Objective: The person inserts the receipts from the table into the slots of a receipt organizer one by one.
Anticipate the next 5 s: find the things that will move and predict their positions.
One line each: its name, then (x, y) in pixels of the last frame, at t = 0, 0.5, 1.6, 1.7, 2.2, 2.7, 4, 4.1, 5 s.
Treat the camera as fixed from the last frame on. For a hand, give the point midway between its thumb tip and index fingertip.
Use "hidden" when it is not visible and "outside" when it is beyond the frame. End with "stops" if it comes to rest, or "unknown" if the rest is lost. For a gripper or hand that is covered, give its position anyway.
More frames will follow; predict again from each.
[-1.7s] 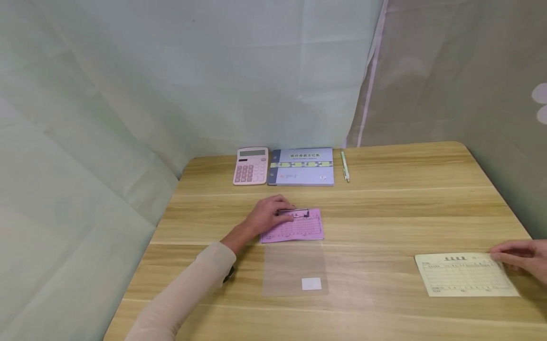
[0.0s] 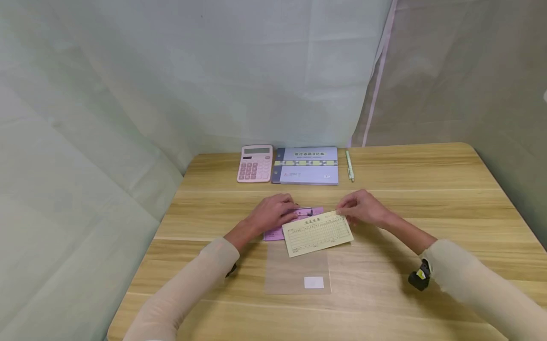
yellow paper receipt: (317, 233) (305, 241) (300, 242) (300, 242) (300, 241) (300, 238) (296, 226) stops
right hand: (329, 214) (313, 219) (309, 218) (309, 218) (308, 217) (309, 215) (310, 212) stops

